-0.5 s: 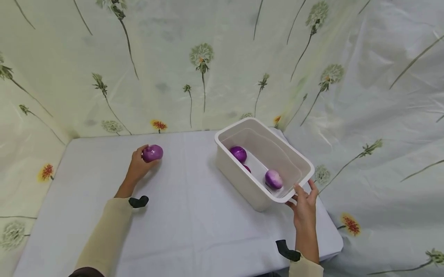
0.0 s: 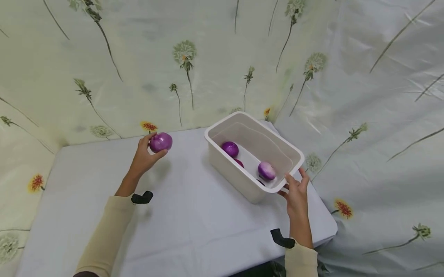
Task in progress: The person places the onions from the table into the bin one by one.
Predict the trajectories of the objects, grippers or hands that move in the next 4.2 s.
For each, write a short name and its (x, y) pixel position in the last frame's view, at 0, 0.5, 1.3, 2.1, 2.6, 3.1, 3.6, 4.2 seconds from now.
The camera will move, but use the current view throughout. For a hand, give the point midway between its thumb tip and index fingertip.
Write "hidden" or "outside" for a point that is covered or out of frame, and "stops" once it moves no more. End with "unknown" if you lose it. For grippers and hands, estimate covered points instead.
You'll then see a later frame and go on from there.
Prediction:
purple onion: (161, 142) (186, 132) (229, 133) (248, 139) (250, 139) (247, 155) (257, 159) (257, 159)
left hand: (173, 142) (198, 133) (240, 134) (258, 140) (260, 139) (259, 137) (241, 136) (216, 137)

